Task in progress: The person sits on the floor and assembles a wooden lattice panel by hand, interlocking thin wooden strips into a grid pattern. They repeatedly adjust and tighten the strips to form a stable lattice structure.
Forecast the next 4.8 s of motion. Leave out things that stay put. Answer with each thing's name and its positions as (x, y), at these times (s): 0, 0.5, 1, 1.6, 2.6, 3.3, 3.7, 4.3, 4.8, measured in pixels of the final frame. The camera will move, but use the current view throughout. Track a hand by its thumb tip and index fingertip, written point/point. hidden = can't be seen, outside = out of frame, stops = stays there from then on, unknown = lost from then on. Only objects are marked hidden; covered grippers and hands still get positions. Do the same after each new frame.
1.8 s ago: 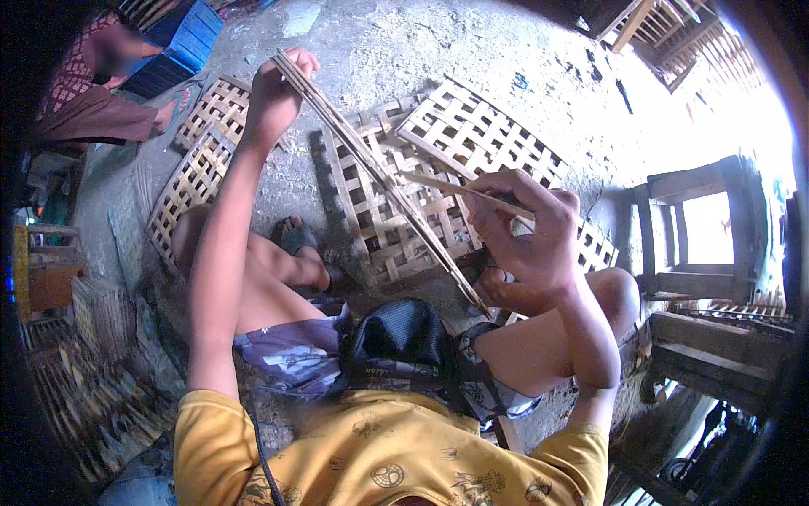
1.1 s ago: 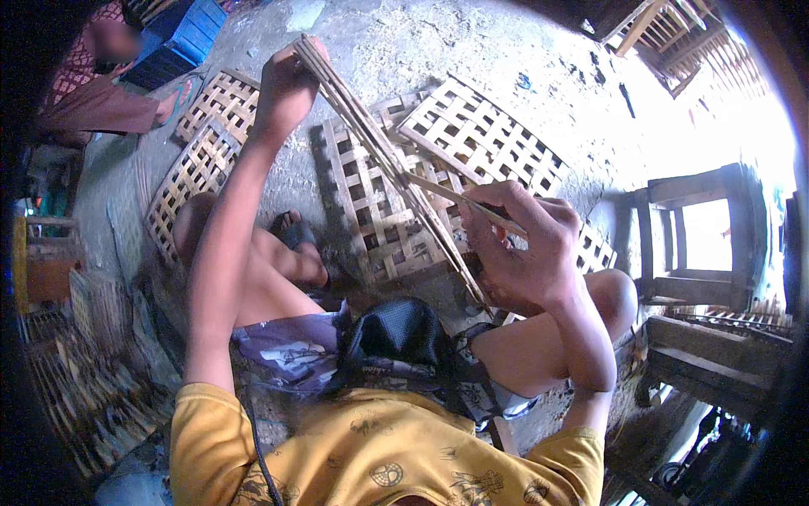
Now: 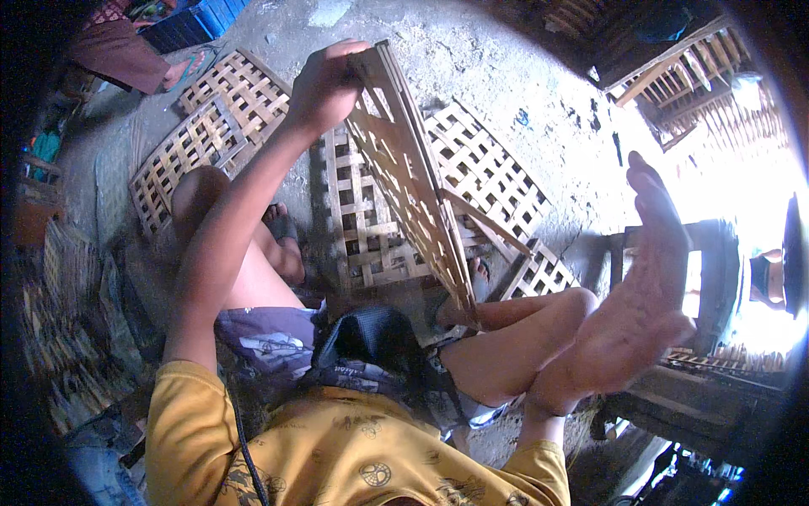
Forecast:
thin bamboo strip: (487, 223) (487, 223) (487, 223) (487, 223) (487, 223) (465, 176) (446, 188) hidden hidden
left hand: (357, 74)/(371, 54) (360, 63)/(376, 43) (365, 65)/(380, 51) (351, 57)/(358, 48) (363, 76)/(364, 64) (341, 77)/(347, 61) (363, 70)/(370, 53) (359, 82)/(371, 74) (354, 87)/(370, 75)
right hand: (667, 295)/(614, 158) (604, 212)/(586, 121) (547, 146)/(520, 114) (568, 163)/(550, 127) (541, 182)/(531, 121) (480, 168)/(469, 159) (462, 188)/(456, 185) (542, 248)/(535, 236) (474, 214)/(481, 206)

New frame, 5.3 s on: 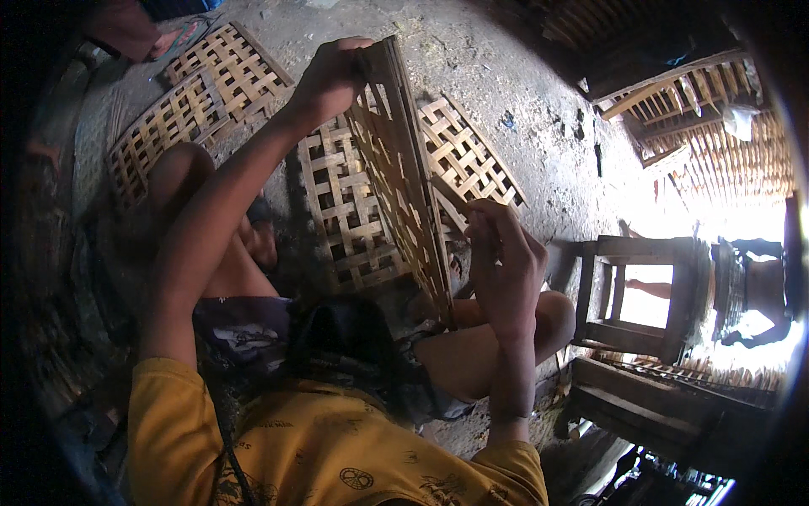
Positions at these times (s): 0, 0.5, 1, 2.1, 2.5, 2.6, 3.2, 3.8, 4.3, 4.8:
woven bamboo lattice panel: (404, 183) (409, 189) (412, 183) (417, 194) (415, 187) (413, 188) (398, 181) (398, 186) (400, 190) (393, 179)
thin bamboo strip: (453, 200) (456, 201) (466, 194) (465, 192) (465, 192) (460, 199) (522, 259) (471, 234) (456, 233) (436, 219)
left hand: (360, 74)/(376, 58) (380, 75)/(381, 70) (379, 73)/(391, 55) (394, 77)/(390, 70) (393, 71)/(391, 65) (400, 71)/(396, 67) (365, 59)/(372, 54) (379, 56)/(352, 60) (379, 54)/(359, 59) (376, 55)/(355, 65)
right hand: (477, 218)/(475, 208) (479, 233)/(481, 213) (489, 193)/(498, 169) (524, 150)/(492, 139) (479, 199)/(489, 210) (477, 208)/(485, 218) (537, 275)/(555, 285) (491, 248)/(501, 252) (469, 287)/(479, 264) (451, 249)/(458, 246)

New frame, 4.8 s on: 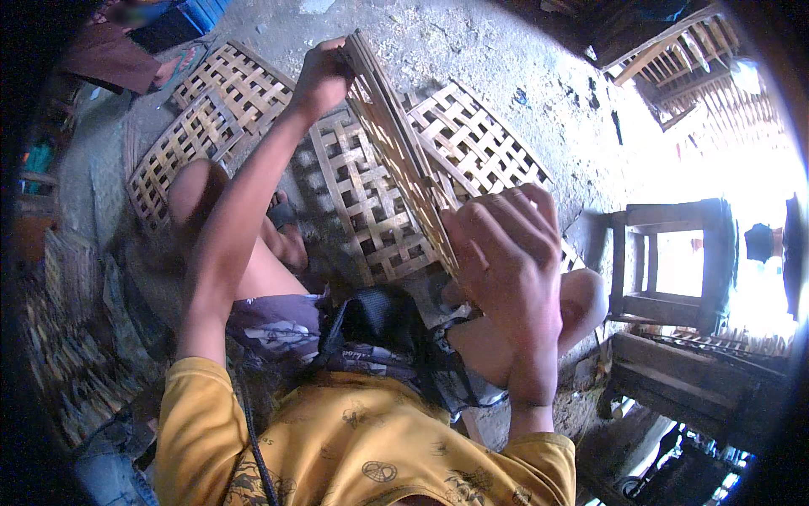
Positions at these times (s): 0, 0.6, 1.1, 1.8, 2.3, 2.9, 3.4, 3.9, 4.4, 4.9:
woven bamboo lattice panel: (407, 167) (417, 176) (414, 166) (412, 173) (406, 179) (394, 184) (402, 180) (405, 185) (406, 182) (394, 186)
thin bamboo strip: (442, 197) (473, 214) (463, 207) (455, 202) (460, 204) (465, 206) (439, 205) (438, 220) (479, 240) (468, 243)
left hand: (369, 50)/(352, 63) (385, 48)/(362, 60) (386, 49)/(362, 63) (365, 53)/(350, 60) (363, 50)/(360, 55) (346, 59)/(335, 63) (357, 55)/(350, 58) (357, 64)/(340, 62) (356, 58)/(341, 60) (352, 67)/(343, 60)
right hand: (463, 226)/(469, 222) (576, 276)/(590, 199) (473, 143)/(481, 113) (457, 221)/(478, 197) (454, 257)/(451, 191) (482, 230)/(476, 209) (452, 235)/(453, 211) (453, 264)/(454, 222) (492, 270)/(488, 245) (484, 258)/(479, 245)

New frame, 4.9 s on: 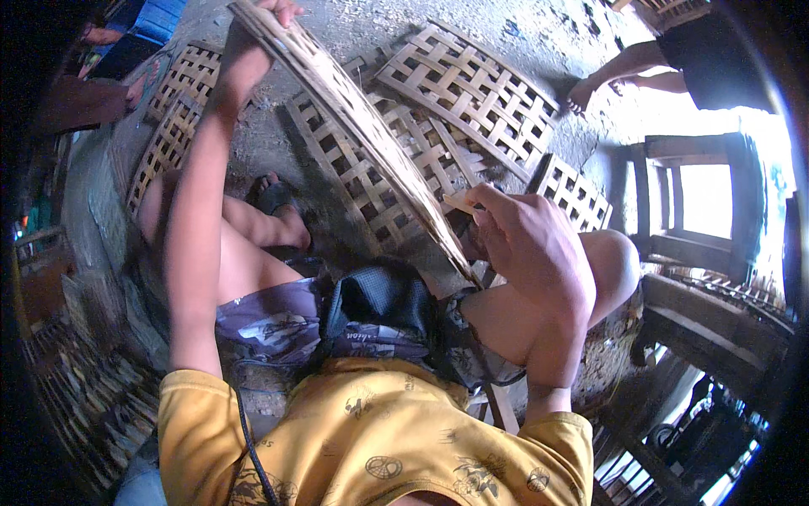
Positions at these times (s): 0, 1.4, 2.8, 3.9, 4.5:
woven bamboo lattice panel: (373, 145) (349, 138) (378, 123) (424, 127) (428, 141)
thin bamboo strip: (460, 200) hidden (517, 177) (524, 188) (554, 185)
left hand: (295, 33)/(285, 28) (268, 35)/(262, 30) (249, 30)/(253, 25) (276, 64)/(276, 61) (295, 74)/(291, 71)
right hand: (480, 217)/(472, 202) (485, 250)/(480, 252) (525, 180)/(529, 177) (527, 191)/(528, 188) (568, 189)/(564, 183)

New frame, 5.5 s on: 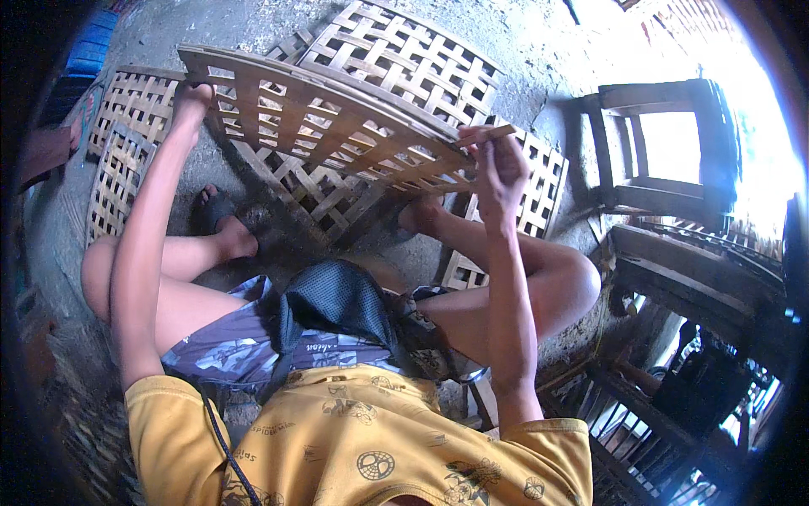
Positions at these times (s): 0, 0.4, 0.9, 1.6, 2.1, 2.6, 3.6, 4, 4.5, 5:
woven bamboo lattice panel: (335, 124) (349, 113) (378, 102) (671, 173) (614, 238) (440, 185) stops
thin bamboo strip: (487, 135) (584, 135) hidden hidden hidden (585, 209) hidden hidden (501, 45) hidden
woven bamboo lattice panel: (404, 63) (404, 63) (404, 63) (404, 63) (404, 63) (404, 63) (376, 41) outside (330, 13) (294, 66)
left hand: (209, 89)/(213, 85) (224, 67)/(227, 64) (281, 46)/(283, 29) (273, 39)/outside (257, 66)/(247, 17) (250, 87)/(238, 46) (283, 126)/(264, 70) (265, 79)/(246, 25) (265, 76)/(253, 26) (354, 147)/(333, 67)
right hand: (484, 136)/(475, 131) (566, 139)/(561, 132) (460, 125)/(495, 88) (682, 203)/(689, 212) (585, 218)/(591, 217) (556, 220)/(569, 221) (442, 135)/(444, 124) (552, 13)/(551, 2) (501, 56)/(506, 53) (427, 67)/(431, 71)

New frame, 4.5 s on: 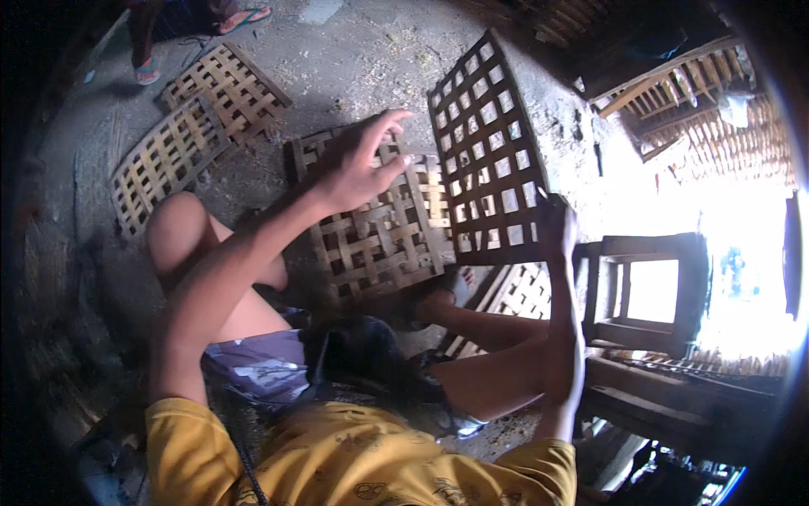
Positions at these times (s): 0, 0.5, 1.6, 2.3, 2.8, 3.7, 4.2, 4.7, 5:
thin bamboo strip: (544, 195) hidden (485, 130) (494, 126) (475, 144) (445, 173) (482, 164) (451, 181) (457, 189)
woven bamboo lattice panel: (487, 158) (473, 189) (379, 192) (422, 205) (367, 175) (429, 159) (428, 207) (427, 218) (418, 209)
left hand: (402, 160)/(408, 116) (439, 241)/(440, 176) (380, 134)/(395, 88) (439, 192)/(444, 135) (361, 95)/(365, 91) (403, 63)/(396, 48) (467, 175)/(422, 124) (419, 167)/(403, 158) (426, 173)/(412, 153)
right hand: (542, 203)/(545, 201) (491, 198)/(490, 200) (479, 139)/(486, 128) (494, 134)/(492, 127) (475, 160)/(486, 151) (428, 192)/(431, 168) (466, 166)/(469, 151) (441, 195)/(441, 175) (448, 201)/(449, 182)

